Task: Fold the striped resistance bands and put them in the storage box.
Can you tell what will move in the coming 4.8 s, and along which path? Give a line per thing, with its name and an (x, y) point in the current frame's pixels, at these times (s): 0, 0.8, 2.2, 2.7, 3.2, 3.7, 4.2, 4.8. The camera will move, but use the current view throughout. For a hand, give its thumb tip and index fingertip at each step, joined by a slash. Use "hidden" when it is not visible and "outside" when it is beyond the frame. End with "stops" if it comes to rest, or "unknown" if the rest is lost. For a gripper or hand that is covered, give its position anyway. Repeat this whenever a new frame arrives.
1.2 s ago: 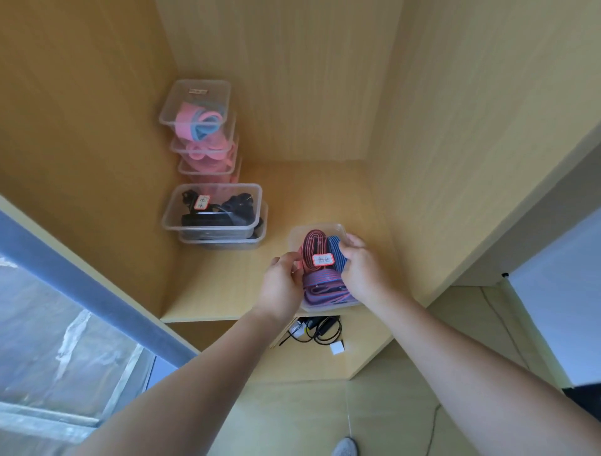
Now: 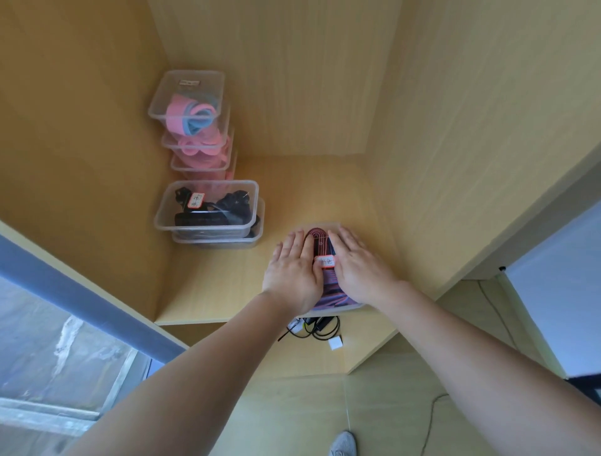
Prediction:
clear lidded box of striped resistance bands: (325, 269) (323, 260) (323, 257) (324, 257) (344, 254) stops
stack of two clear boxes of black cables: (210, 212) (210, 212) (210, 212) (210, 212) (210, 212) (208, 210) (217, 213) (265, 220)
left hand: (316, 257)/(307, 230) (313, 245)/(306, 221) (297, 274)/(294, 268) (294, 280)/(292, 262) (246, 257)/(237, 251) (204, 220)/(169, 219) (213, 222)/(183, 215) (243, 224)/(240, 209)
right hand: (335, 255)/(335, 227) (323, 242)/(322, 218) (307, 263)/(297, 240) (299, 257)/(292, 235) (280, 219)/(275, 200) (203, 205)/(220, 181) (215, 216)/(225, 189) (265, 243)/(268, 190)

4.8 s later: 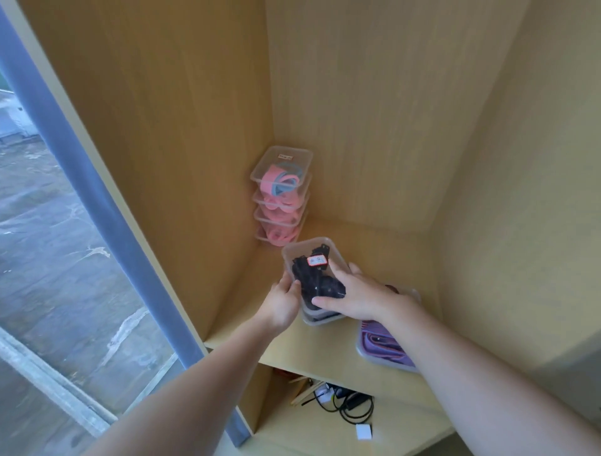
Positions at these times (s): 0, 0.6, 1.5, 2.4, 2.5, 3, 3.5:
clear lidded box of striped resistance bands: (388, 332) (388, 332) (388, 332) (389, 324) (387, 322) (375, 267) (367, 233)
stack of two clear boxes of black cables: (317, 278) (325, 253) (327, 219) stops
left hand: (298, 278)/(298, 264) (305, 252)/(306, 279) (317, 235)/(319, 250) (358, 326)/(356, 321) (356, 323)/(354, 318) (326, 266)/(338, 245) (320, 243)/(333, 223)
right hand: (313, 300)/(326, 253) (330, 291)/(335, 234) (328, 251)/(337, 200) (372, 361)/(386, 308) (372, 360)/(385, 306) (363, 289)/(366, 267) (356, 248)/(356, 235)

